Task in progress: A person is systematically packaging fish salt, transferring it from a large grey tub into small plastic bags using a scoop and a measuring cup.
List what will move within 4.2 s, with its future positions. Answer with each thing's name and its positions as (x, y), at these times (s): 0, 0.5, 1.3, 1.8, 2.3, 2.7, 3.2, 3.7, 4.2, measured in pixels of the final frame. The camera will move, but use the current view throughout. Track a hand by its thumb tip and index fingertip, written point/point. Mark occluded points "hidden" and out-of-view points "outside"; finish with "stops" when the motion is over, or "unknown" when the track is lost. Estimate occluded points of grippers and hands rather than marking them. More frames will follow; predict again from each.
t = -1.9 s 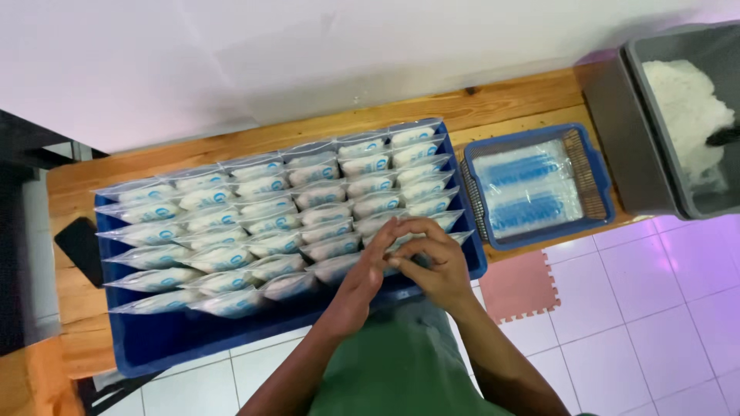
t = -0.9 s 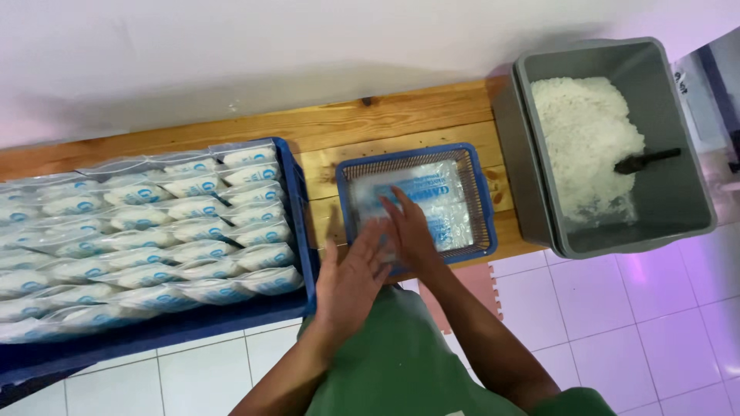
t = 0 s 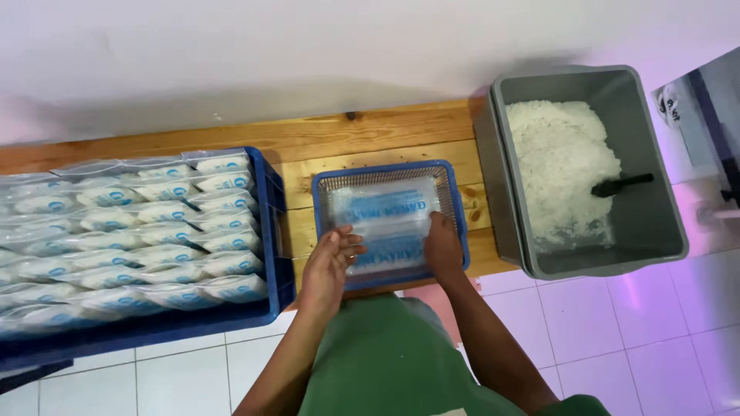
clear plastic bag with blue print: (390, 250) (393, 244) (415, 247) (466, 235) (535, 232) (548, 242) (575, 235) (590, 236) (603, 228)
left hand: (331, 236)/(347, 227) (405, 264)/(396, 250) (450, 270)/(433, 210) (499, 263)/(480, 200) (562, 260)/(579, 204) (585, 263)/(600, 214) (588, 255)/(607, 216) (605, 263)/(619, 200) (621, 246)/(622, 197)
right hand: (428, 239)/(433, 217) (439, 230)/(441, 229) (429, 231)/(433, 225) (489, 219)/(493, 214) (570, 232)/(568, 223) (569, 237)/(568, 230) (613, 219)/(601, 222) (633, 231)/(630, 235) (654, 233)/(648, 223)

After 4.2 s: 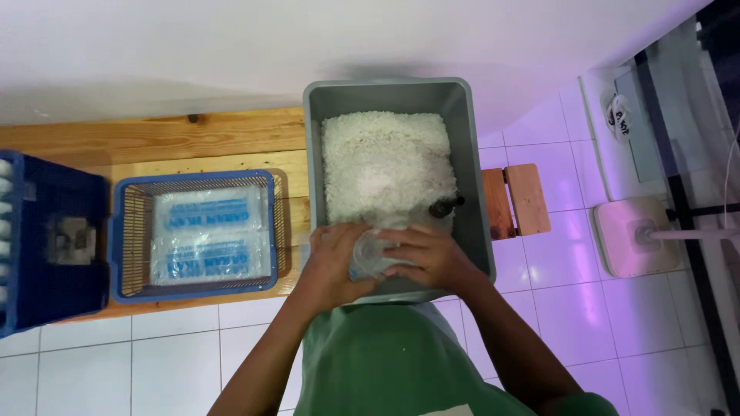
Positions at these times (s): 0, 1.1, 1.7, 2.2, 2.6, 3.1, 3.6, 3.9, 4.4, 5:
clear plastic bag with blue print: (368, 257) (325, 263) (358, 258) (401, 246) (407, 247) (386, 245) (363, 249) (365, 249) (372, 254) (384, 245)
black scoop: (445, 207) (375, 245) (428, 225) (435, 231) (425, 239) (454, 214) (428, 211) (430, 211) stops
left hand: (375, 277)/(372, 226) (354, 277)/(331, 240) (387, 278)/(366, 235) (420, 266)/(404, 213) (418, 278)/(406, 224) (408, 270)/(385, 215) (391, 272)/(370, 228) (390, 272)/(372, 224) (393, 283)/(379, 231) (382, 253)/(383, 251)
right hand: (383, 268)/(380, 257) (395, 251)/(399, 245) (456, 226)/(451, 216) (458, 227)/(472, 227) (446, 244)/(454, 243) (482, 219)/(483, 209) (440, 212)/(445, 213) (405, 237)/(401, 225) (392, 256)/(385, 237) (394, 247)/(402, 230)

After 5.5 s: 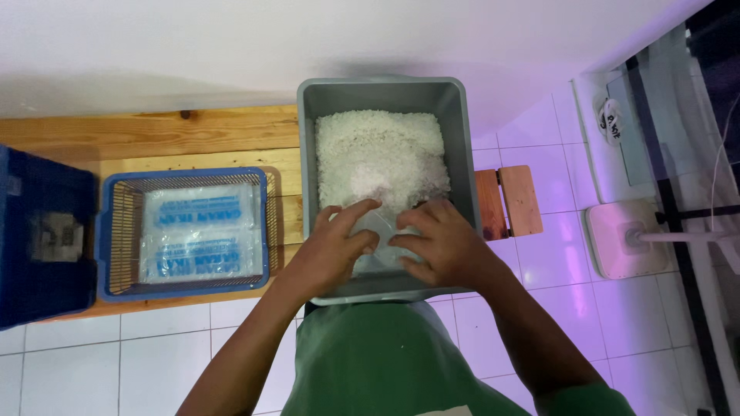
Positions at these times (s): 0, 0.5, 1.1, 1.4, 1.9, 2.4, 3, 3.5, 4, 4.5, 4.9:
clear plastic bag with blue print: (379, 240) (374, 243) (338, 240) (324, 241) (303, 235) (315, 245) (360, 239) (357, 239) (331, 251) (329, 251) (358, 249)
black scoop: (423, 205) (423, 205) (426, 210) (429, 218) (366, 271) (360, 246) (414, 216) (399, 221) (396, 247) (378, 241) (427, 221)
left hand: (375, 248)/(373, 246) (380, 285)/(366, 211) (370, 260)/(347, 217) (351, 277)/(316, 195) (341, 254)/(314, 213) (351, 261)/(326, 223) (384, 260)/(359, 215) (382, 258)/(351, 213) (365, 267)/(338, 233) (363, 263)/(339, 227) (380, 264)/(359, 226)
right hand: (398, 260)/(395, 242) (384, 268)/(403, 263) (434, 209)/(442, 196) (453, 219)/(455, 218) (381, 276)/(393, 278) (380, 254)/(381, 245) (448, 218)/(447, 207) (434, 226)/(441, 220) (421, 253)/(419, 244) (403, 241)/(400, 231) (461, 225)/(461, 214)

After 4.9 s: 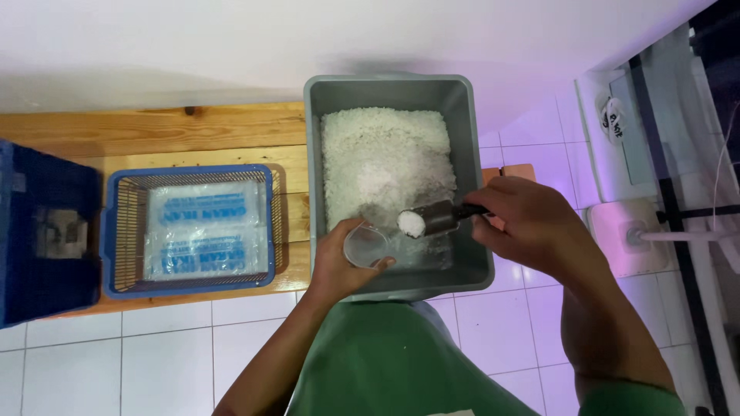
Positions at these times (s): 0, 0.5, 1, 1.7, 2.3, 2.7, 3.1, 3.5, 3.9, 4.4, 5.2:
clear plastic bag with blue print: (367, 246) (361, 245) (336, 248) (353, 249) (358, 248) (342, 255) (323, 264) (340, 265) (360, 256) (350, 253) (336, 258)
black scoop: (439, 217) (404, 233) (388, 246) (420, 219) (396, 239) (420, 255) (355, 248) (382, 243) (421, 234) (413, 228) (366, 243)
left hand: (389, 260)/(368, 223) (386, 255)/(360, 215) (368, 259)/(340, 224) (380, 260)/(355, 225) (388, 254)/(361, 218) (379, 264)/(349, 229) (359, 274)/(333, 237) (370, 274)/(345, 238) (388, 266)/(362, 230) (377, 261)/(348, 227) (365, 265)/(340, 234)
right hand: (472, 222)/(471, 211) (443, 236)/(436, 224) (405, 252)/(410, 253) (446, 220)/(444, 209) (425, 241)/(428, 236) (435, 257)/(437, 253) (364, 249)/(369, 252) (403, 239)/(398, 231) (456, 240)/(453, 222) (443, 239)/(448, 222) (381, 249)/(383, 242)

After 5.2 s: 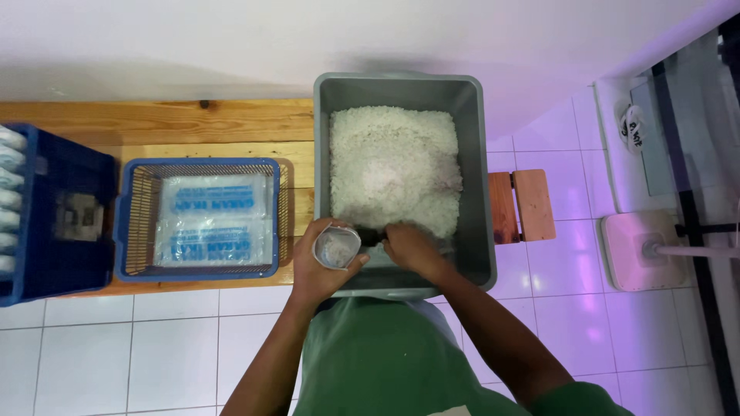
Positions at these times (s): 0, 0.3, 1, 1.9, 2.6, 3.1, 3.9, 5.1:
clear plastic bag with blue print: (336, 247) (346, 250) (354, 243) (347, 248) (359, 243) (355, 247) (357, 251) (345, 250)
black scoop: (370, 237) (408, 230) (388, 236) (396, 232) (382, 238) (429, 232) (427, 221) (378, 244)
left hand: (365, 255)/(341, 223) (374, 260)/(350, 224) (381, 248)/(357, 213) (373, 256)/(348, 224) (389, 252)/(367, 218) (383, 252)/(359, 225) (383, 257)/(361, 225) (375, 257)/(352, 228)
right hand: (384, 243)/(387, 237) (431, 229)/(425, 220) (425, 244)/(420, 227) (414, 235)/(415, 227) (406, 244)/(413, 240) (446, 233)/(450, 227) (451, 223)/(450, 212) (392, 249)/(398, 243)

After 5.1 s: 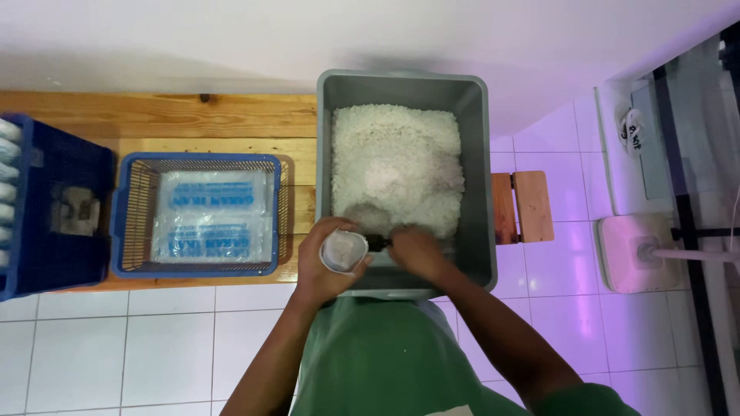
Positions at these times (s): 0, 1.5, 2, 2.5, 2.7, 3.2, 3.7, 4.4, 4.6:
clear plastic bag with blue print: (343, 250) (352, 248) (346, 251) (360, 249) (361, 248) (351, 247) (346, 249) (366, 250) (362, 251)
black scoop: (376, 243) (425, 226) (377, 230) (432, 219) (398, 238) (424, 223) (374, 240) (428, 228) (388, 246)
left hand: (373, 257)/(351, 228) (374, 257)/(354, 226) (372, 258)/(351, 229) (382, 258)/(362, 227) (385, 259)/(368, 226) (376, 255)/(353, 223) (371, 256)/(348, 227) (386, 260)/(368, 230) (387, 259)/(370, 229)
right hand: (390, 248)/(395, 243) (445, 234)/(449, 221) (392, 236)/(395, 227) (461, 222)/(460, 209) (424, 240)/(439, 241) (448, 228)/(456, 222) (377, 240)/(384, 254) (458, 234)/(460, 221) (420, 248)/(432, 253)

